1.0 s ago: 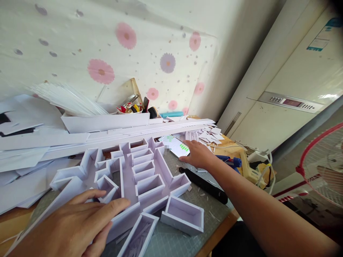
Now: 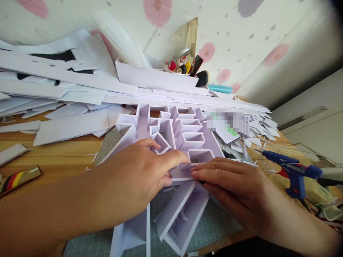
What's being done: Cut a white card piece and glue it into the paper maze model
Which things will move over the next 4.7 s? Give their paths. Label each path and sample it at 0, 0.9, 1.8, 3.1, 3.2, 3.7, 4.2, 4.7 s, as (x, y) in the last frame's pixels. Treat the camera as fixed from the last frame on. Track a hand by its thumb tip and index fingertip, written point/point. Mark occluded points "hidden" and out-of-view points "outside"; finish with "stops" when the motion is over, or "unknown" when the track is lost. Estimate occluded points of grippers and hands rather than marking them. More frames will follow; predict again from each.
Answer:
left hand: (168, 173)/(184, 167) (157, 178)/(177, 173) (159, 174)/(178, 174) (160, 180)/(180, 169) (157, 177)/(176, 167) (159, 180)/(174, 171) (165, 179)/(176, 174) (164, 182)/(176, 174)
right hand: (207, 187)/(189, 182) (205, 186)/(186, 180) (208, 189)/(200, 199) (203, 200)/(189, 200) (202, 197)/(186, 192) (202, 182)/(194, 182) (192, 179)/(185, 185) (190, 180)/(185, 190)

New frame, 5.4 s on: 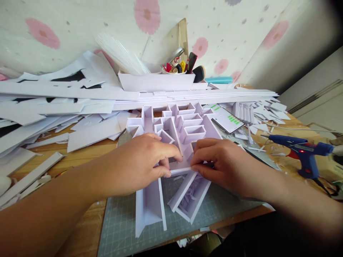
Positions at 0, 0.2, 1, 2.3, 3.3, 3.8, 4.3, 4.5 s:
small white card piece: hidden hidden hidden hidden (181, 150) (184, 153) (183, 160) (183, 161)
blue hot glue gun: (303, 149) (303, 149) (303, 149) (303, 149) (299, 147) outside (282, 160) (281, 162)
left hand: (167, 168)/(179, 166) (166, 166)/(176, 168) (168, 168)/(177, 170) (167, 170)/(177, 172) (167, 148)/(161, 143) (167, 141)/(159, 139) (167, 148)/(162, 146) (167, 151)/(163, 147)
right hand: (195, 165)/(192, 175) (194, 163)/(191, 173) (196, 164)/(192, 173) (208, 163)/(200, 166) (295, 154)/(295, 154) (310, 168)/(294, 156) (251, 177)/(251, 177) (251, 176)/(248, 174)

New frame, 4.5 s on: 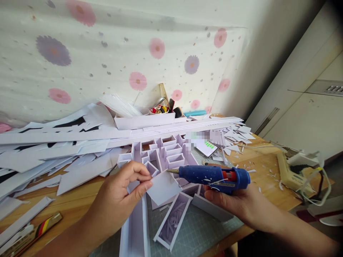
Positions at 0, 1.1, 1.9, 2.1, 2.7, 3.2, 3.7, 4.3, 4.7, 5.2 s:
small white card piece: (162, 188) (162, 186) (157, 176) (157, 176) (159, 177) (158, 176) (158, 175) (156, 173) stops
blue hot glue gun: (217, 178) (221, 181) (232, 183) (234, 181) (227, 179) (232, 180) (231, 181) (230, 190) (227, 195) (226, 200)
left hand: (150, 180)/(147, 178) (147, 178)/(143, 174) (142, 170)/(136, 166) (142, 171)/(135, 166) (146, 172)/(139, 167) (145, 172)/(137, 166) (145, 173)/(137, 166) (145, 172)/(136, 165) stops
right hand: (206, 192)/(206, 191) (208, 196)/(205, 190) (217, 196)/(213, 191) (217, 195)/(215, 189) (211, 190)/(214, 193) (214, 190)/(216, 193) (213, 192)/(214, 194) (212, 200)/(217, 208) (211, 205)/(215, 212) (210, 207)/(220, 218)

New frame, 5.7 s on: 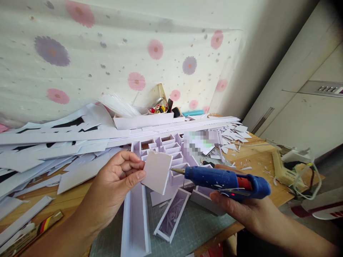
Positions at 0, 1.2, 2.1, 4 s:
small white card piece: (156, 172) (160, 177) (162, 184) (162, 178)
blue hot glue gun: (229, 183) (237, 174) (240, 180) (264, 163)
left hand: (145, 169)/(136, 163) (148, 172)/(139, 165) (149, 176)/(144, 170) (145, 175)/(148, 173)
right hand: (211, 193)/(217, 201) (219, 189)/(214, 184) (223, 195)/(214, 188) (284, 152)/(297, 141)

